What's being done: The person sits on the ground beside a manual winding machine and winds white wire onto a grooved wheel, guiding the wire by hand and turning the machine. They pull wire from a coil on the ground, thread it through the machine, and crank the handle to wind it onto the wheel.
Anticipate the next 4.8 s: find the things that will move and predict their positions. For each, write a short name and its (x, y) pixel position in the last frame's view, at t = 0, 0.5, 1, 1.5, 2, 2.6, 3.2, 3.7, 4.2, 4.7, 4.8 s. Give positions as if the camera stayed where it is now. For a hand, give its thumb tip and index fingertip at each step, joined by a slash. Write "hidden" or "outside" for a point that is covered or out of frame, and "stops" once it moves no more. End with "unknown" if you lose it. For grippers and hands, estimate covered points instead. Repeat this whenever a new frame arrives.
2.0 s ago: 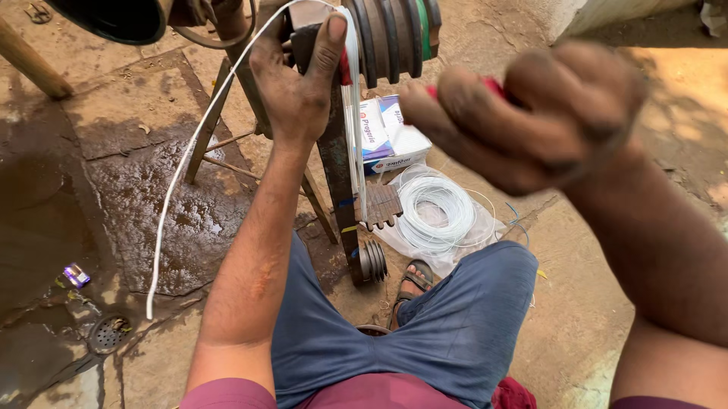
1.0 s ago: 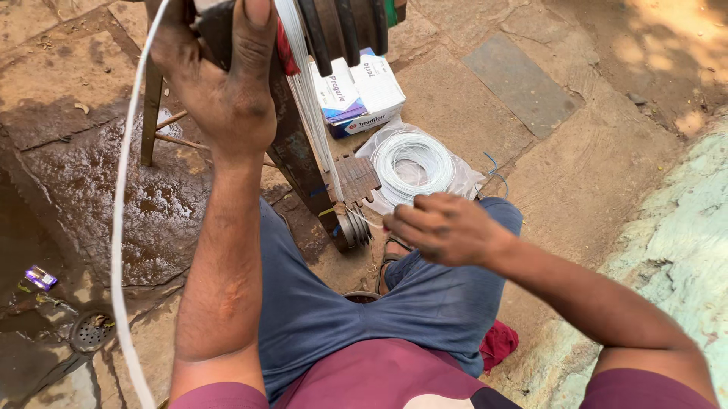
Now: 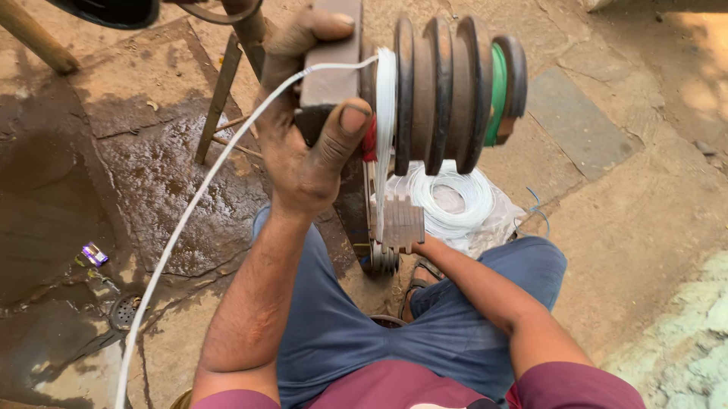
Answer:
winding machine arm with grooved wheels: (415, 102) (386, 71) (389, 62) (216, 206) (195, 199) stops
small red cloth: (438, 82) (446, 158) (451, 207) (422, 245) (401, 252) (395, 253) (564, 248) (524, 211) (507, 195) (450, 173) (439, 200)
white wire strand: (382, 153) (361, 145) (363, 146) (345, 270) (342, 268) (352, 271) (414, 252) (414, 247) (345, 219) (386, 270) (377, 264)
left hand: (357, 123)/(332, 44) (332, 60)/(296, 10) (338, 84)/(291, 10) (132, 250)/(99, 207) (239, 364)/(213, 328) (181, 350)/(165, 320) (393, 267)/(397, 262) (394, 266)/(398, 260) (335, 257)/(339, 248) (364, 302)/(366, 297) (367, 296)/(369, 288)
right hand: (380, 233)/(373, 214) (465, 230)/(446, 216) (465, 196)/(442, 196) (419, 278)/(410, 247) (416, 257)/(390, 246) (410, 282)/(385, 241) (532, 234)/(529, 229) (412, 189)/(424, 183) (501, 193)/(499, 196) (451, 170)/(447, 170) (437, 193)/(434, 195)

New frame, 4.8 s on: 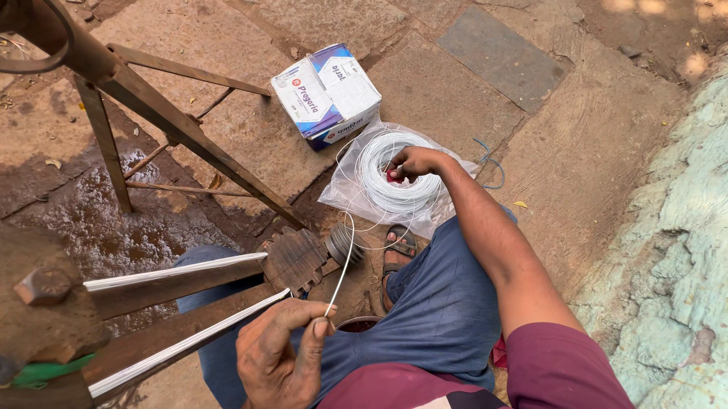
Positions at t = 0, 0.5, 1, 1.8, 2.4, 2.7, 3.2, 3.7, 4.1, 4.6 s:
small red cloth: (395, 175) (351, 253) (420, 162) (411, 169) (376, 195) (349, 210) (459, 147) (422, 191) (378, 242) (346, 286)
white wire strand: (345, 264) (334, 252) (332, 236) (280, 240) (272, 239) (272, 249) (255, 260) (312, 278) (456, 309) (442, 253)
left hand: (326, 316)/(326, 307) (318, 309)/(319, 295) (309, 301)/(309, 287) (286, 312)/(285, 294) (280, 324)/(280, 309) (280, 336)/(276, 322) (253, 359)/(251, 341) (302, 354)/(303, 342) (437, 377)/(444, 368) (449, 338)/(451, 337)
right hand: (390, 169)/(389, 171) (353, 254)/(357, 252) (415, 159)/(431, 155) (409, 169)/(408, 165) (368, 198)/(365, 199) (343, 208)/(341, 210) (457, 136)/(460, 144) (421, 162)/(427, 162) (369, 221)/(361, 236) (344, 270)/(337, 277)

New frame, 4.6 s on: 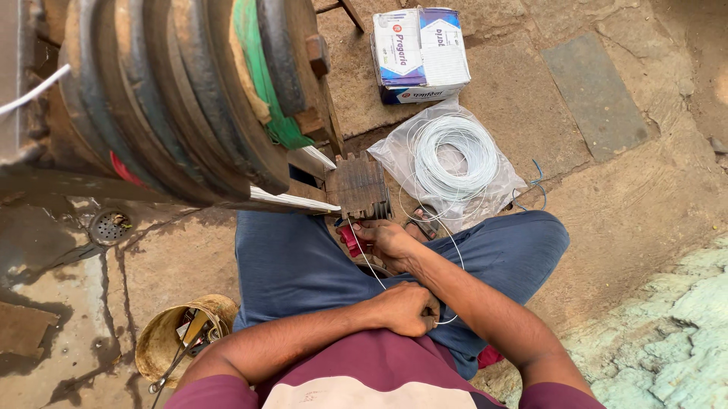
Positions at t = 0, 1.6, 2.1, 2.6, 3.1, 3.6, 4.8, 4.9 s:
winding machine arm with grooved wheels: (171, 102) outside outside outside (461, 2) outside (94, 168) (94, 168)
small red cloth: (351, 239) hidden hidden (523, 101) outside (365, 222) hidden hidden
white wire strand: (455, 248) (400, 63) (380, 75) (395, 58) (405, 71) (334, 127) (408, 215) (406, 216)
left hand: (427, 324)/(428, 324) outside outside outside outside outside (367, 254)/(370, 209) (365, 250)/(366, 205)
right hand: (357, 224)/(347, 228) outside (372, 207)/(368, 201) (484, 112)/(492, 84) outside (373, 230)/(366, 220) (364, 248)/(359, 229) (364, 244)/(362, 232)

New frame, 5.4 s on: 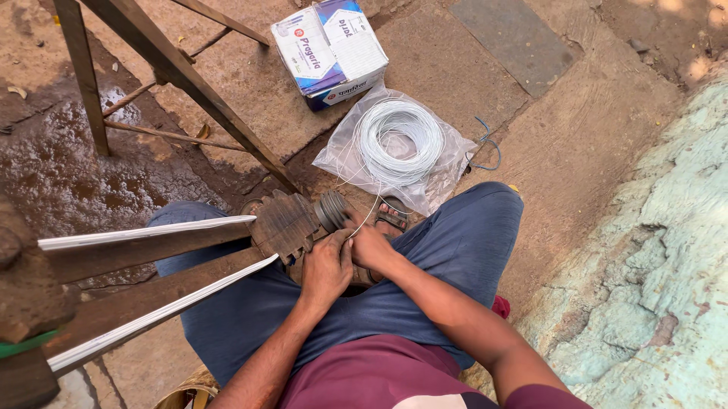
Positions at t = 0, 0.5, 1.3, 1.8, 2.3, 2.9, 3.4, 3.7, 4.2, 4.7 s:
small red cloth: hidden (357, 160) (438, 105) (402, 162) (455, 148) (421, 129) (362, 169) (346, 184) (413, 177) (418, 147)
white wire strand: (367, 216) (371, 211) (374, 228) (353, 222) (352, 219) (362, 226) (346, 236) (345, 233) (335, 240) (351, 255)
left hand: (349, 240)/(352, 231) (346, 239)/(347, 232) (348, 258)/(355, 243) (338, 249)/(339, 235) (339, 252)/(341, 239) (346, 266)/(345, 253) (345, 272)/(339, 255) (344, 272)/(339, 257) (326, 280)/(319, 280) (337, 299)/(327, 281)
right hand: (344, 241)/(342, 229) (349, 177)/(360, 157) (425, 118)/(426, 110) (404, 173)/(399, 170) (436, 158)/(439, 156) (402, 128)/(420, 131) (338, 177)/(356, 171) (322, 185)/(327, 184) (406, 191)/(408, 175) (400, 144)/(409, 143)

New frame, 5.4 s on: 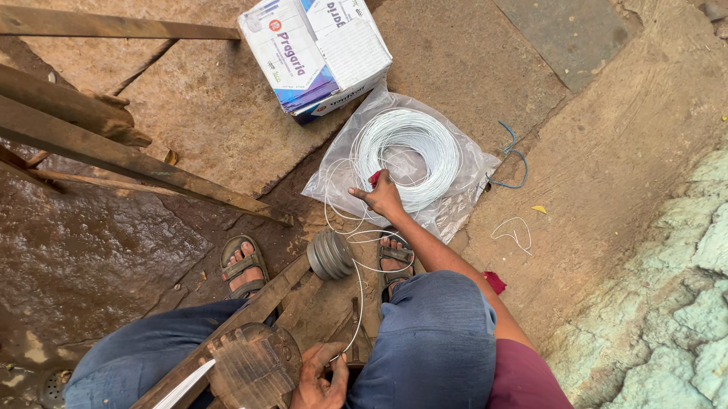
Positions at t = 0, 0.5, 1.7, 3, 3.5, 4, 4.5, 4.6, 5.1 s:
small red cloth: (375, 178) (421, 157) (444, 196) (503, 70) (343, 271) (342, 271) (334, 283) (333, 286) (333, 277)
white wire strand: (361, 298) (359, 290) (336, 291) (382, 261) (327, 285) (331, 283) (364, 281) (363, 281) (338, 278)
left hand: (344, 363)/(327, 349) (333, 353)/(336, 345) (318, 353)/(319, 342) (359, 299)/(357, 294) (373, 297)/(370, 293) (374, 299)/(370, 296) (378, 293)/(374, 294) stops
right hand: (352, 189)/(374, 178) (424, 155)/(423, 151) (429, 185)/(430, 191) (464, 83)/(500, 79) (329, 258)/(322, 259) (335, 255)/(327, 251) (336, 259)/(328, 267) (331, 256)/(329, 265) (334, 268)/(320, 263)

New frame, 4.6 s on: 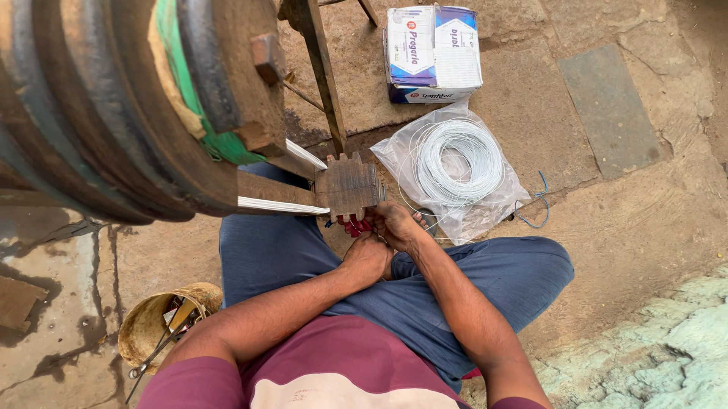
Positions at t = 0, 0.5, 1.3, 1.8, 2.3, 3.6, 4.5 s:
winding machine arm with grooved wheels: (125, 108) (125, 108) (197, 53) outside (479, 0) (475, 10) (166, 32)
white wire strand: (381, 236) (361, 226) (302, 187) (377, 209) (413, 84) hidden (305, 197)
left hand: (388, 257)/(381, 258) (389, 257)/(384, 260) (78, 132)/(70, 2) outside outside outside (131, 118)/(125, 84)
right hand: (367, 202)/(363, 207) (364, 213)/(355, 205) (344, 218)/(345, 218) (411, 262)/(396, 237) outside unknown

